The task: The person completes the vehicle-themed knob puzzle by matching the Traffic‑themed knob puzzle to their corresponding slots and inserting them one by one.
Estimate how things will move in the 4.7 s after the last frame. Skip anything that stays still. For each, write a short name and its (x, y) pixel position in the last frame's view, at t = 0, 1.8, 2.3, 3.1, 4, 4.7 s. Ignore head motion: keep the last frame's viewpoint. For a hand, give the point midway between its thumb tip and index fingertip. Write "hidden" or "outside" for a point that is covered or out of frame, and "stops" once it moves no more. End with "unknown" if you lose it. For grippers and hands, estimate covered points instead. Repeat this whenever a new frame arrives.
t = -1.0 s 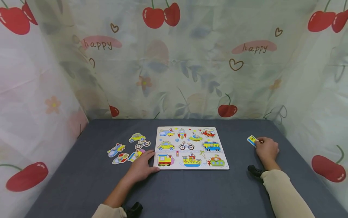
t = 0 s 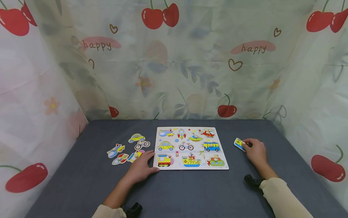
yellow and blue ship puzzle piece: (241, 145) (205, 152) (197, 157) (191, 161) stops
right hand: (240, 141) (204, 149) (198, 154) (191, 156) (190, 157) (200, 146)

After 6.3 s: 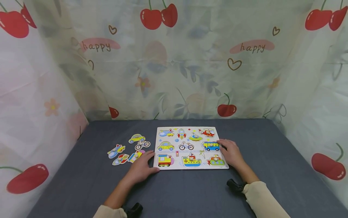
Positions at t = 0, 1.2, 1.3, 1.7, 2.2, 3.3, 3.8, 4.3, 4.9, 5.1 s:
bicycle puzzle piece: (142, 145) (142, 145) (142, 145) (142, 145) (142, 145) (142, 145) (143, 144) (143, 142) (148, 141) (151, 142)

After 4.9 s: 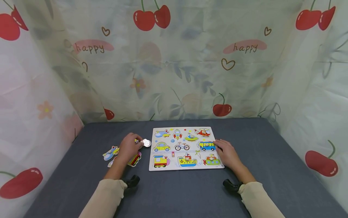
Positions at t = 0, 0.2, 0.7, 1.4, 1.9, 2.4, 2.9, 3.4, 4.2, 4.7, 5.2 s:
bicycle puzzle piece: (144, 142) (146, 143) (157, 145) (169, 146) (173, 146) (176, 145) (181, 145) stops
left hand: (144, 141) (148, 141) (157, 143) (170, 145) (174, 145) (176, 143) (180, 143) (181, 144) (175, 142) (170, 143) (159, 147)

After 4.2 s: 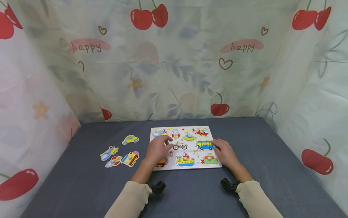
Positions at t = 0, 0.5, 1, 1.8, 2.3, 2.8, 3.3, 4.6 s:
yellow and red train puzzle piece: (130, 159) (130, 159) (130, 159) (130, 159) (132, 158) (132, 158) (136, 157) (157, 161)
left hand: (173, 142) (168, 143) (157, 147) (138, 155) (134, 156) (133, 156) (137, 155) (157, 157)

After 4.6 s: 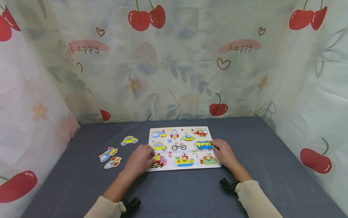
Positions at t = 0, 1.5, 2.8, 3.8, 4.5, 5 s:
left hand: (156, 157) (160, 159) (144, 140) (133, 137) stops

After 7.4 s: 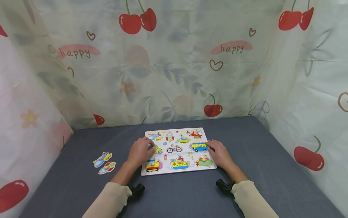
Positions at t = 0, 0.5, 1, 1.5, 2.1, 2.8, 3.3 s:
left hand: (155, 147) (155, 148) (155, 148) (152, 148) (141, 147) (129, 150) (118, 151)

